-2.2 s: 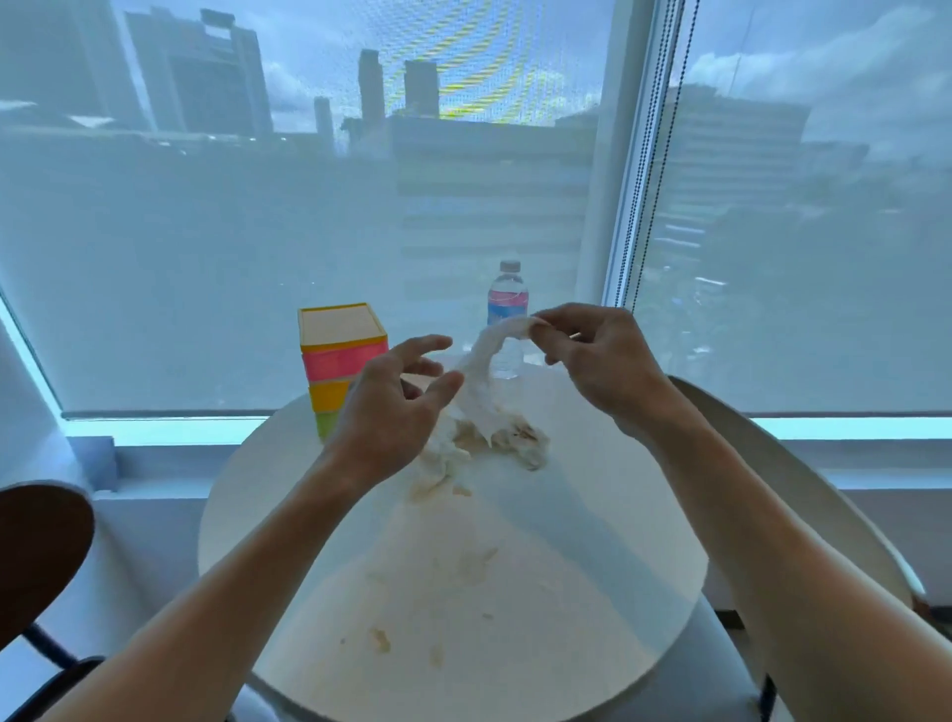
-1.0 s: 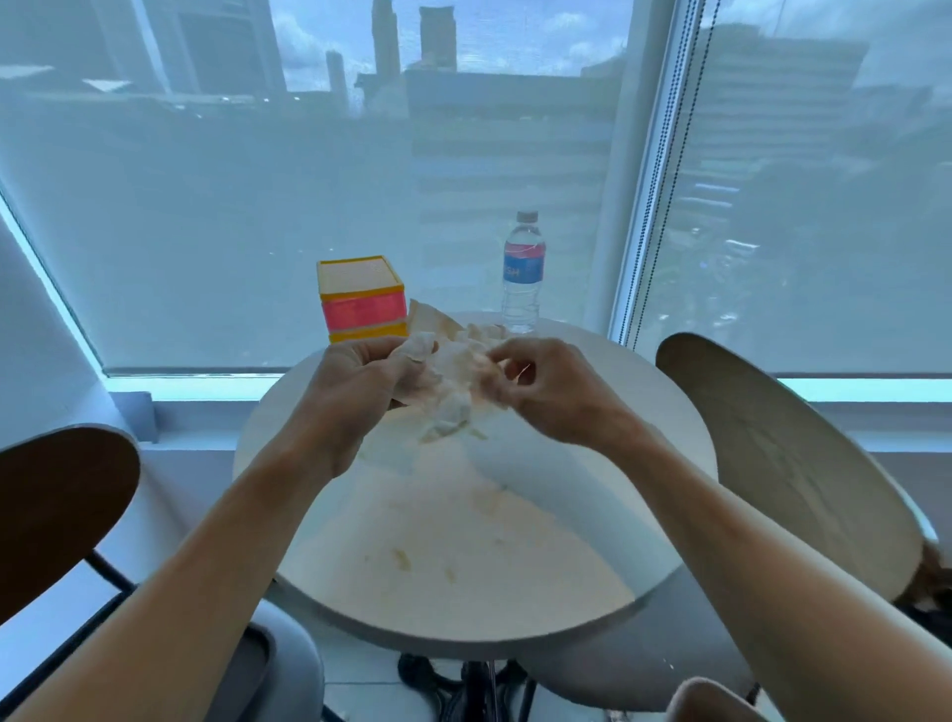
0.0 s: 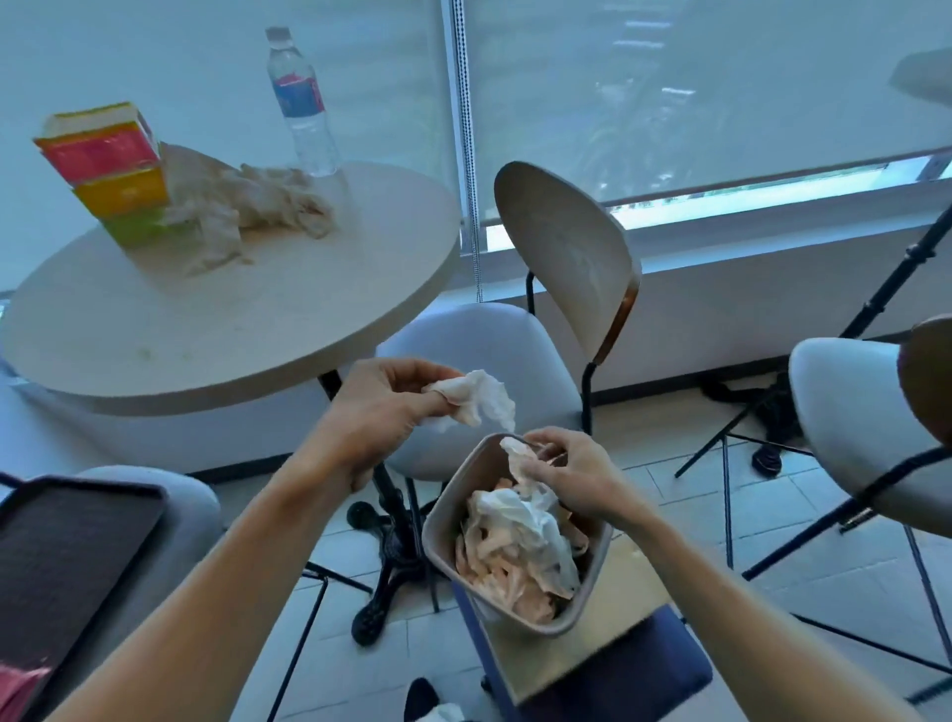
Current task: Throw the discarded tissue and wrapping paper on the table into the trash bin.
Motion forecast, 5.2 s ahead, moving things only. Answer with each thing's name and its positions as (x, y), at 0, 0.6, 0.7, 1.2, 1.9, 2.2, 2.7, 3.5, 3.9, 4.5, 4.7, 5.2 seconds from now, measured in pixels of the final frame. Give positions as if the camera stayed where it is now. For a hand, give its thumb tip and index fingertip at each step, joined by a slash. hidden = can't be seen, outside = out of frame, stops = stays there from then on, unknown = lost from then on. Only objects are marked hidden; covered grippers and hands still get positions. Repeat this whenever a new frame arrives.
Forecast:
crumpled white tissue: (473, 399) (480, 545) (480, 545) hidden hidden hidden hidden hidden hidden hidden hidden hidden
crumpled white tissue: (521, 469) (542, 511) (542, 511) hidden hidden hidden hidden hidden hidden hidden hidden hidden
stained crumpled tissue: hidden hidden hidden (247, 179) (235, 142) (145, 118) (81, 143) (182, 192) (329, 248) (471, 430) (484, 469) (450, 533)
thin white tissue: hidden hidden hidden hidden (180, 218) (180, 218) (165, 201) (254, 137) (432, 239) (531, 489) (525, 503) (525, 503)
left hand: (469, 391)/(466, 386) (460, 421)/(474, 391) (434, 372)/(447, 351) (217, 239)/(223, 234) (158, 167)/(157, 144) (169, 127)/(170, 95) (113, 143)/(111, 136) (198, 173)/(194, 158) (339, 230)/(341, 212) (470, 413)/(469, 400) (485, 453)/(481, 436) (418, 326)/(419, 310)
right hand: (519, 461)/(519, 440) (521, 343)/(509, 334) (487, 304)/(475, 299) (288, 196)/(278, 197) (256, 124)/(263, 121) (150, 119)/(148, 109) (203, 245)/(188, 228) (319, 129)/(322, 144) (473, 230)/(472, 239) (525, 466)/(523, 449) (523, 436)/(521, 417) (437, 269)/(427, 267)

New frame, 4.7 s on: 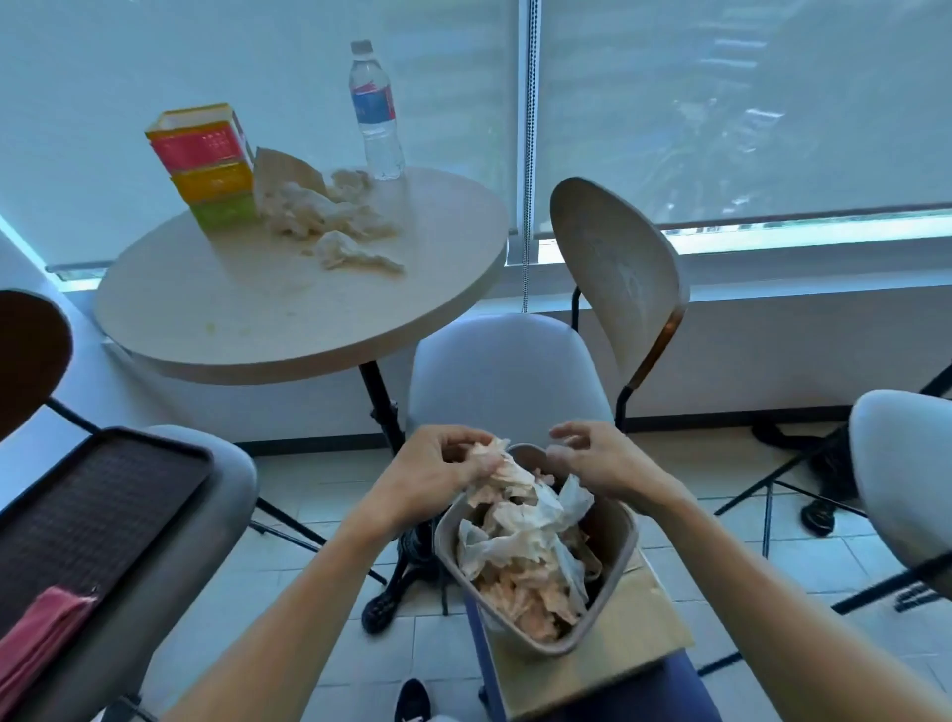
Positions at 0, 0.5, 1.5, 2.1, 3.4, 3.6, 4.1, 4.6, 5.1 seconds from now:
stained crumpled tissue: (498, 473) (455, 529) hidden hidden hidden hidden hidden hidden hidden
twisted white tissue: (354, 253) (354, 253) (294, 238) (296, 197) (442, 279) (467, 322) (494, 402) (509, 510) hidden
long crumpled white tissue: (320, 213) (320, 213) (320, 213) (386, 233) (544, 300) (561, 346) (533, 513) (542, 524) (542, 524)
left hand: (502, 459)/(501, 442) (450, 328)/(454, 312) (282, 220)/(283, 186) (273, 188)/(274, 186) (421, 257)/(432, 252) (449, 303)/(461, 298) (479, 389)/(493, 383) (509, 502)/(507, 447) (401, 268)/(406, 253)
right hand: (544, 448)/(546, 430) (476, 275)/(467, 273) (268, 200)/(278, 193) (373, 213)/(371, 213) (581, 254)/(568, 257) (597, 313)/(586, 323) (558, 483)/(557, 488) (560, 411)/(544, 405) (417, 228)/(399, 225)

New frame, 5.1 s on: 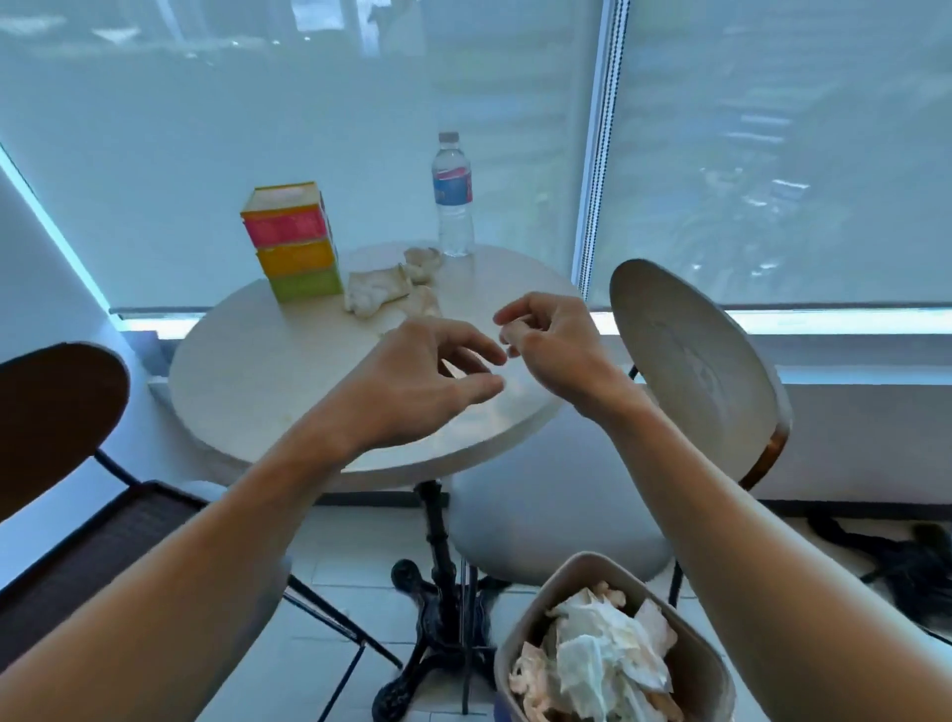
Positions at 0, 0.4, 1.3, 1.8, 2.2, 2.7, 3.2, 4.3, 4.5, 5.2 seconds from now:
brown wrapping paper: (379, 283) (379, 283) (379, 283) (379, 283) (379, 283) (379, 283) (379, 283) (376, 288) (356, 278) (312, 270)
small tissue wad: (419, 304) (414, 298) (289, 276) (346, 297) (520, 372) (618, 583) (610, 646) hidden hidden hidden
white tissue scrap: (363, 299) (360, 296) (355, 290) (434, 279) (603, 395) (629, 631) (664, 671) hidden hidden hidden
small tissue scrap: hidden hidden hidden (412, 270) (412, 270) (412, 270) (412, 270) (412, 270) (416, 271) (430, 274)
left hand: (503, 381)/(508, 363) (350, 297)/(353, 288) (313, 286)/(303, 274) (383, 311)/(365, 304) (553, 398)/(537, 372) (652, 619)/(631, 550) (643, 605)/(624, 540) (327, 300)/(325, 287) (336, 302)/(336, 261) (313, 279)/(307, 286)
right hand: (510, 327)/(492, 324) (407, 306)/(424, 290) (372, 299)/(371, 295) (451, 279)/(442, 277) (614, 404)/(609, 405) (622, 600)/(621, 586) (632, 492)/(621, 485) (405, 299)/(396, 285) (383, 283)/(376, 283) (411, 263)/(433, 275)

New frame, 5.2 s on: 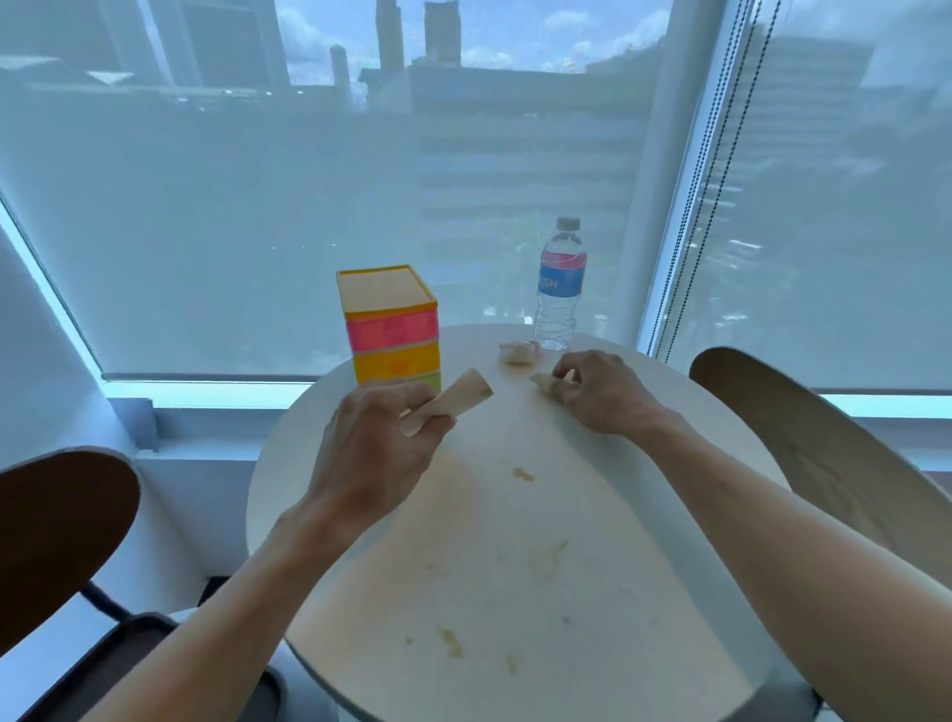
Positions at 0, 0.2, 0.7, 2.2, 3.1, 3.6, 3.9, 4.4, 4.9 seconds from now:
brown wrapping paper: (451, 400) (464, 403) (687, 487) outside stops
small tissue scrap: (550, 384) (549, 382) (800, 481) hidden hidden hidden hidden hidden hidden
crumpled beige tissue ball: (519, 353) (519, 353) (519, 353) (519, 353) (519, 353) (515, 362) (549, 422) (901, 716) outside
left hand: (449, 411)/(445, 423) (465, 416)/(456, 434) (732, 524)/(756, 550) outside (492, 433)/(495, 429) (468, 408)/(468, 398) (556, 448)/(549, 387) outside outside
right hand: (536, 374)/(553, 385) (544, 372)/(554, 390) (833, 472)/(788, 493) outside/(935, 656) (546, 384)/(542, 355) (508, 353)/(520, 356) (558, 416)/(563, 421) (884, 574)/(855, 564) outside/(932, 721)

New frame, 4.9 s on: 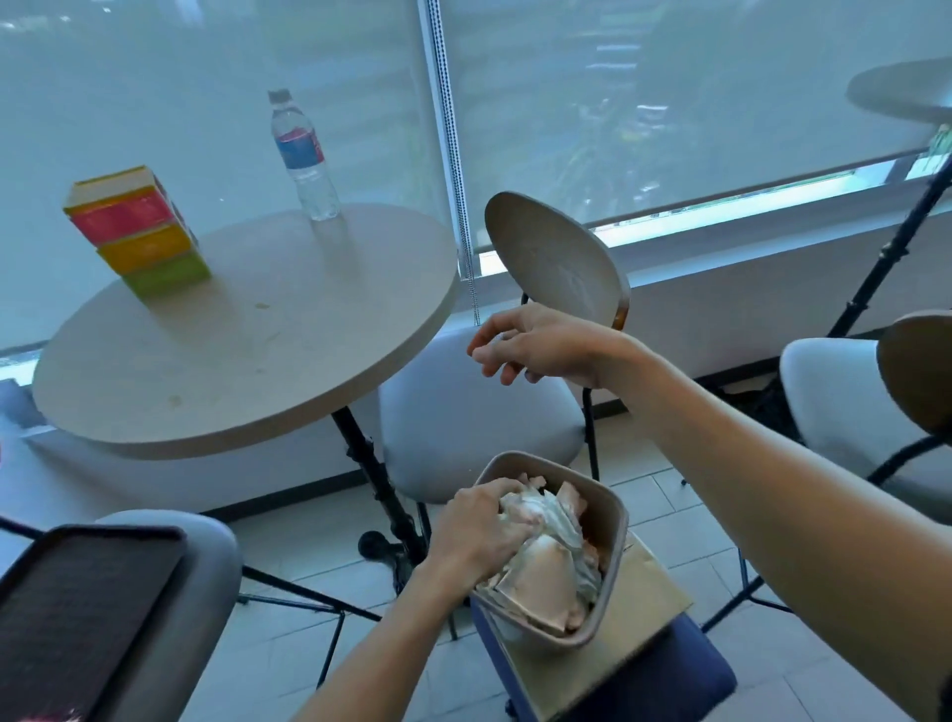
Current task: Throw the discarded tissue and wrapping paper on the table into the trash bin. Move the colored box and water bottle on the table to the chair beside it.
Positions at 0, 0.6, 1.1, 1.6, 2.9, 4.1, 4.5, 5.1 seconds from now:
colorful stacked box: (137, 231) (137, 231) (137, 231) (137, 231) (68, 233) outside outside outside
left hand: (537, 519)/(527, 479) (384, 422)/(382, 391) (104, 378)/(108, 361) (63, 324)/(66, 311) (2, 193)/(47, 224) outside outside outside
right hand: (475, 352)/(472, 357) (361, 341)/(359, 344) (211, 315)/(201, 317) (160, 273)/(162, 278) (57, 180)/(90, 224) outside outside outside

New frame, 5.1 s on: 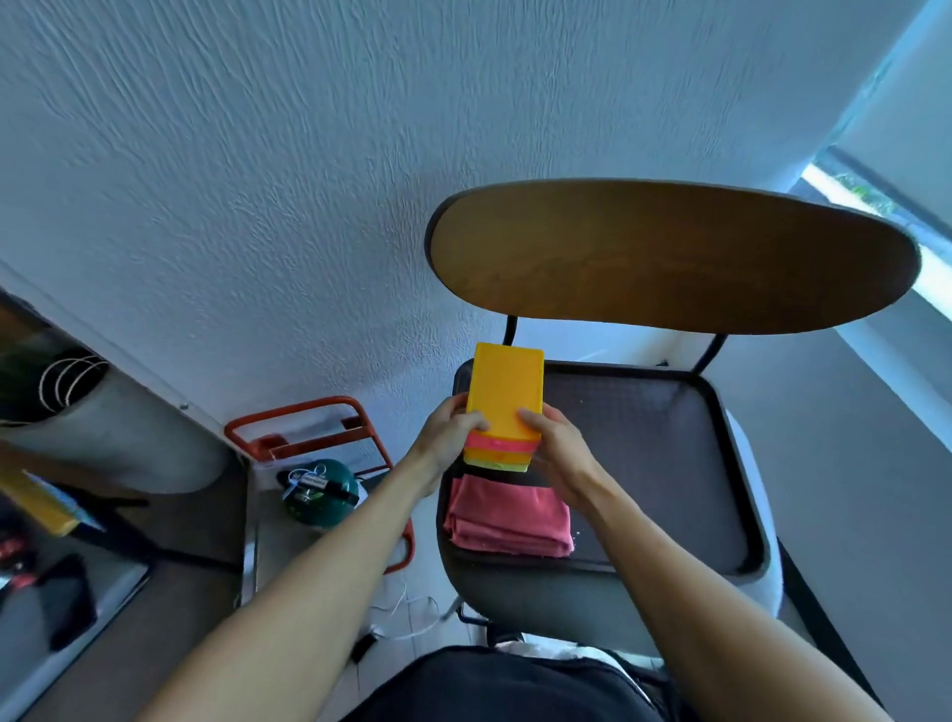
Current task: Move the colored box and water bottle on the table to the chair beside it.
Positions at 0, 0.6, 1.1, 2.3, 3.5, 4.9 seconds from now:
colorful stacked box: (504, 406) (495, 387) (498, 383) (467, 418) hidden hidden
left hand: (494, 422)/(491, 402) (482, 408)/(484, 386) (484, 402)/(482, 382) (525, 484)/(537, 471) unknown
right hand: (515, 411)/(513, 404) (508, 392)/(525, 385) (511, 386)/(531, 382) (650, 491)/(655, 471) unknown

